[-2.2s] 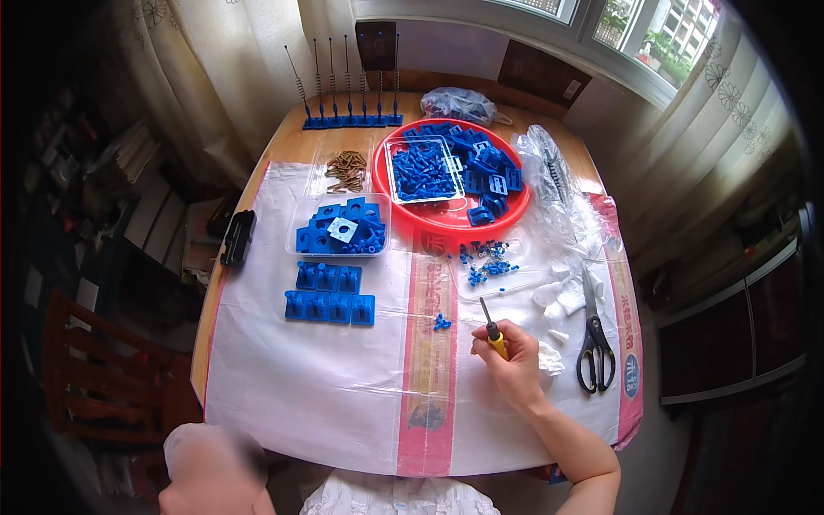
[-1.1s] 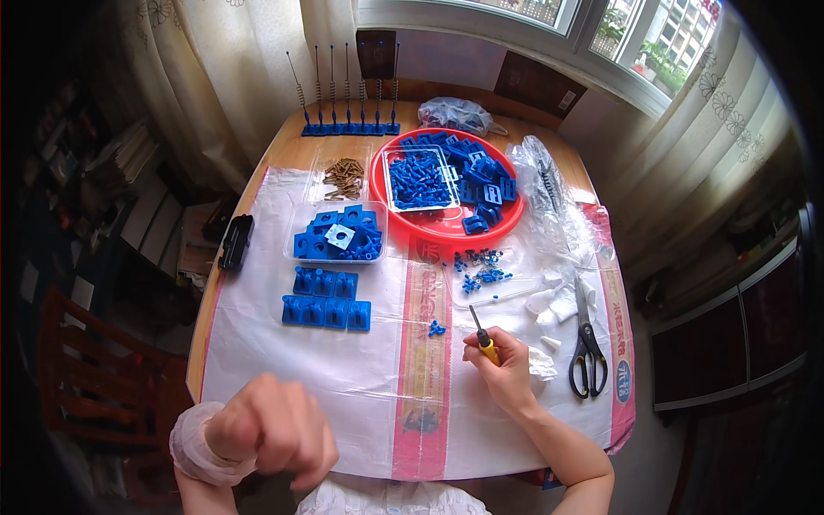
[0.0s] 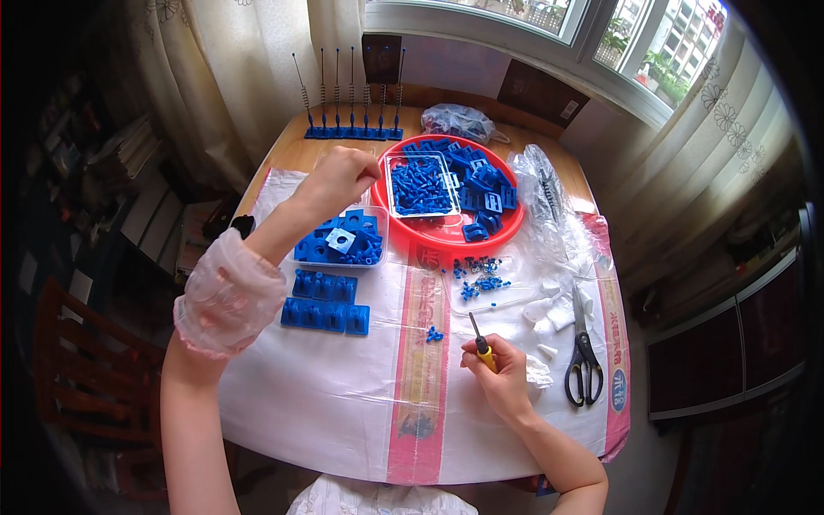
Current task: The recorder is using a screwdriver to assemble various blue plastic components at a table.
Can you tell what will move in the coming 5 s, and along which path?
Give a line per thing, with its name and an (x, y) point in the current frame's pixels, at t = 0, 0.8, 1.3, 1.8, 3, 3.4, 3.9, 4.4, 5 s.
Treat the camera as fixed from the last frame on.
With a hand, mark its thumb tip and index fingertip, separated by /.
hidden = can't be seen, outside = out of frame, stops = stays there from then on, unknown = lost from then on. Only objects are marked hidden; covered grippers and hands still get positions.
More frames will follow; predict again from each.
three small blue plastic caps: hidden hidden hidden hidden hidden hidden (367, 254) (408, 312) (404, 314)
left hand: (374, 177)/(380, 175) (416, 189)/(419, 192) (417, 197)/(419, 193) (407, 304)/(409, 301) (370, 276)/(374, 262) (372, 275)/(375, 261) (372, 271)/(372, 264) (407, 322)/(408, 315) (362, 239)/(368, 232)

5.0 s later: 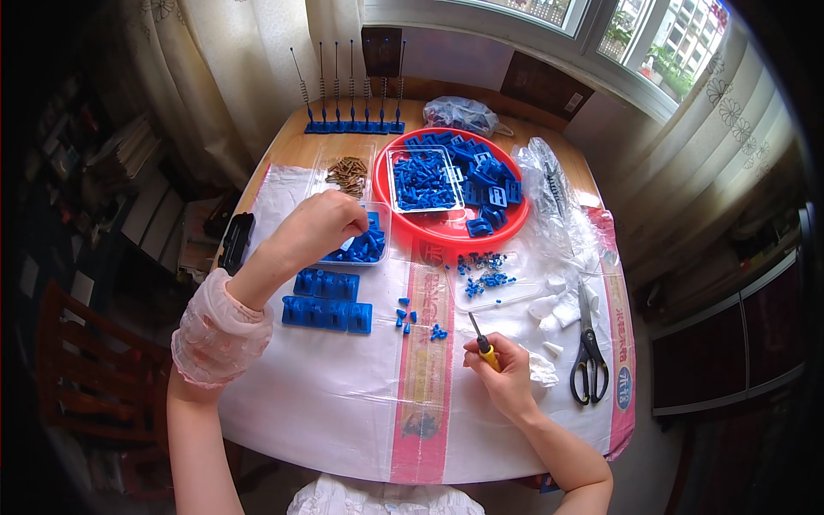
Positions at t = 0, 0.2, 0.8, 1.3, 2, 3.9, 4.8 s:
left hand: (362, 234)/(368, 227) (364, 249)/(372, 238) (372, 240)/(374, 238) (410, 308)/(415, 305) (406, 293)/(413, 286) unknown

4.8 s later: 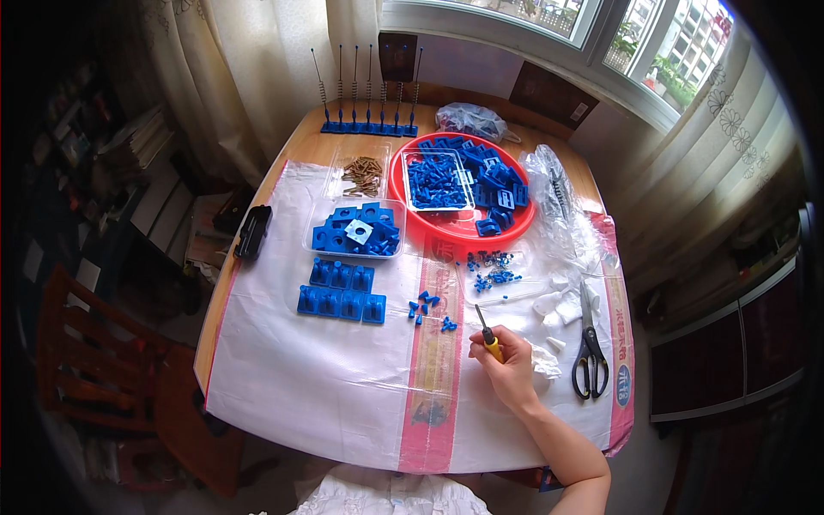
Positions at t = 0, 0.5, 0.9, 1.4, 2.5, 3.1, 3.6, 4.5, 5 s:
yellow-handled screwdriver: (489, 336) (487, 338) (486, 339) (491, 340) (506, 324) (509, 346) (518, 356) (495, 353) (495, 353)
left hand: (292, 501)/(293, 505) (298, 491)/(299, 493) outside (363, 503)/(362, 493) (421, 362)/(408, 355) (110, 443)/outside outside outside/(524, 513) (514, 514)/(514, 509)
right hand: (473, 347)/(472, 341) (474, 348)/(473, 343) (474, 349)/(472, 343) (481, 351)/(479, 345) (513, 341)/(522, 307) (512, 366)/(521, 339) (509, 362)/(523, 340) (431, 436)/(425, 434) (419, 436)/(416, 430)

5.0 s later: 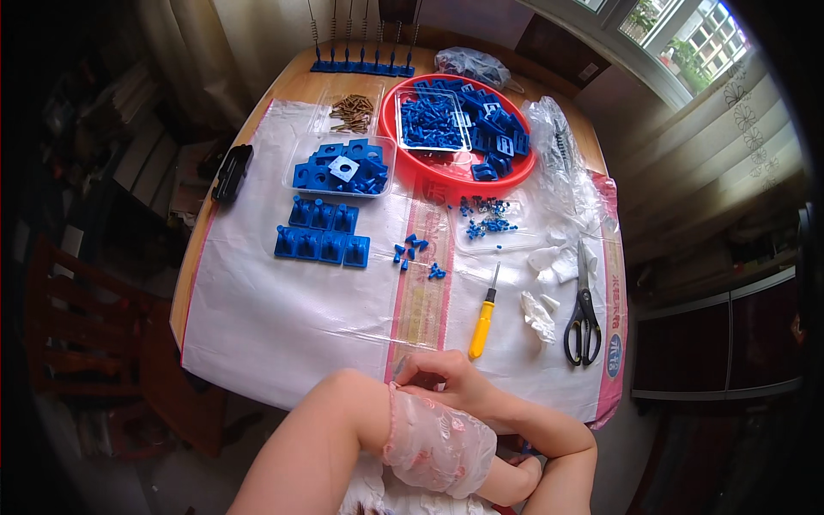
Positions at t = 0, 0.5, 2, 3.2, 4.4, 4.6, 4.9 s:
yellow-handled screwdriver: (487, 308) (487, 308) (467, 300) (455, 303) (461, 297) stops
blue plastic base with swivel stem: (357, 251) (357, 251) (421, 282) (406, 271) stops
left hand: (496, 483)/(496, 477) (353, 242)/(355, 224) (410, 282)/(424, 268) (405, 274)/(414, 260) (398, 265)/(414, 259) (400, 264)/(418, 251) (399, 265)/(418, 252)
right hand: (403, 394)/(401, 387) (493, 308)/(513, 315) (463, 318)/(475, 307) (465, 312)/(463, 314) (475, 304)/(471, 309) (474, 307)/(470, 308) (473, 314)/(472, 310)

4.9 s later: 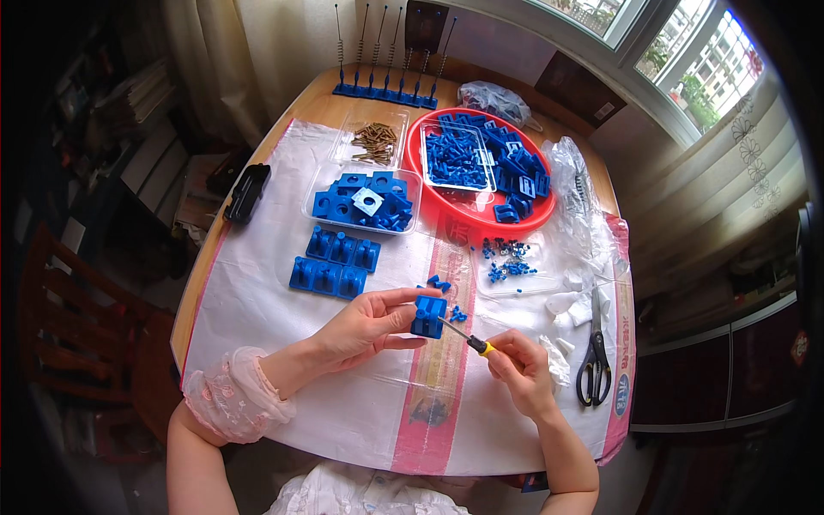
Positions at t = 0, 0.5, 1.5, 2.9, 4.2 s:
left hand: (417, 308)/(435, 293) (416, 304)/(437, 303) (418, 308)/(441, 314) (421, 318)/(446, 326) (417, 315)/(444, 324)
right hand: (488, 356)/(487, 352) (490, 356)/(496, 340) (486, 359)/(490, 346) (477, 368)/(484, 353) (470, 370)/(478, 355)

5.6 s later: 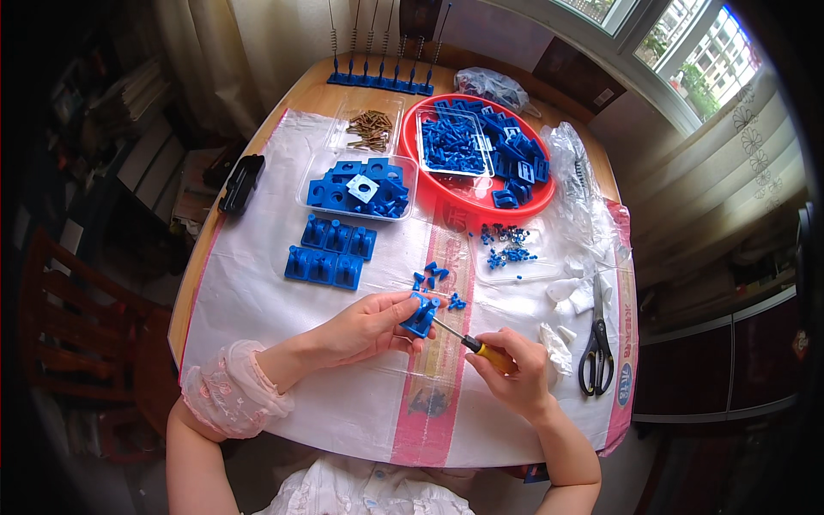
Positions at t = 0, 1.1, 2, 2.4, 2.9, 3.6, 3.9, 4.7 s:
yellow-handled screwdriver: (474, 344) (471, 350) (478, 336) (478, 336) (476, 335) (472, 341) (479, 334) (491, 351)
blue plastic base with swivel stem: (420, 314) (423, 322) (422, 309) (421, 313) (419, 311) (418, 313) (417, 309) (439, 359)
left hand: (415, 297)/(442, 303) (424, 311)/(451, 307) (415, 299)/(439, 294) (416, 299)/(441, 300) (412, 293)/(434, 308) (413, 297)/(440, 301) (417, 299)/(434, 296) (440, 381)/(440, 351)
right hand: (471, 356)/(481, 340) (475, 360)/(472, 358) (477, 347)/(489, 330) (478, 347)/(489, 333) (476, 347)/(486, 331) (473, 352)/(483, 341) (479, 343)/(489, 333) (459, 363)/(460, 348)

